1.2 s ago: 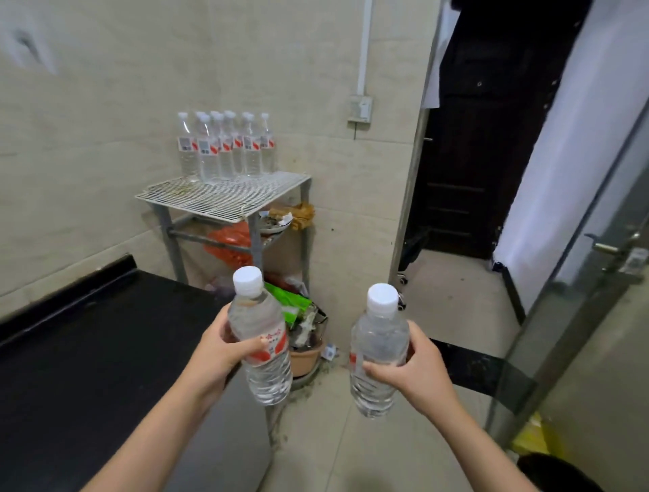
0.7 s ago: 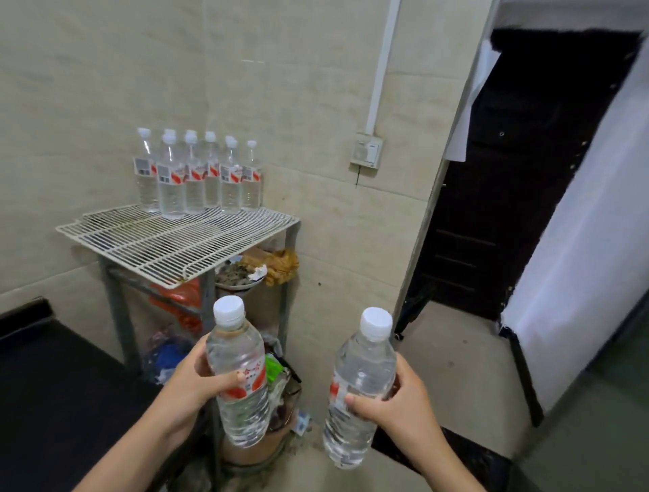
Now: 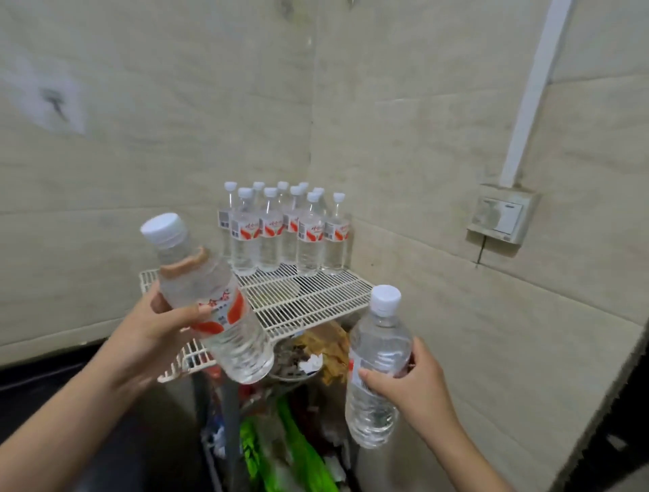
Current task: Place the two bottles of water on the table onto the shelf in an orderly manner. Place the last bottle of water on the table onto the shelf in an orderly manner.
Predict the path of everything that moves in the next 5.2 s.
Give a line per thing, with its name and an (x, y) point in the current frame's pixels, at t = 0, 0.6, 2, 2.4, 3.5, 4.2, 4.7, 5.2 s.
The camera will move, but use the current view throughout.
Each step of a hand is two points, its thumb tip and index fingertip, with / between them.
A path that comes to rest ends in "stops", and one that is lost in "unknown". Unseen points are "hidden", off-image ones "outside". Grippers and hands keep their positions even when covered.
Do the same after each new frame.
clear water bottle with red and white label: (213, 302) (211, 232) (258, 242) stops
clear water bottle with red and white label: (377, 368) (286, 240) stops
left hand: (223, 314)/(224, 276) (221, 240)/(210, 220) (259, 254)/(239, 236) (218, 282)/(203, 270) unknown
right hand: (359, 380)/(377, 343) (273, 230)/(293, 228) (273, 260)/(291, 243) (270, 251)/(288, 228) outside outside outside outside

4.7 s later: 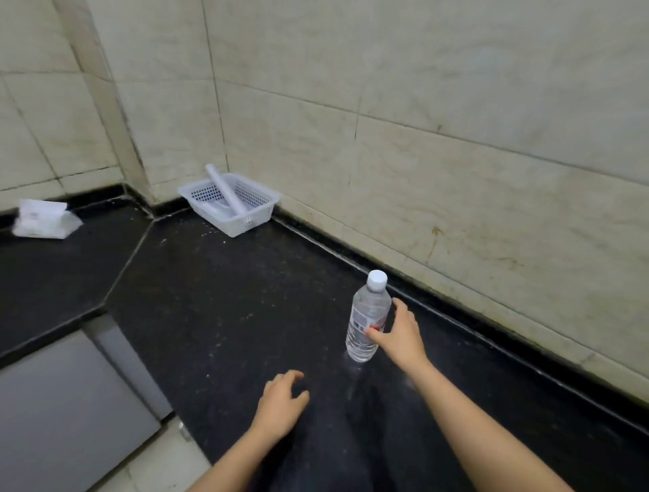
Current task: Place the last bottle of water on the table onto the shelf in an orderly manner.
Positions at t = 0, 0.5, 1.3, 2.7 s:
clear water bottle with red and white label: (367, 318) (373, 329) hidden hidden
left hand: (306, 389)/(301, 371) (350, 362)/(337, 319) unknown

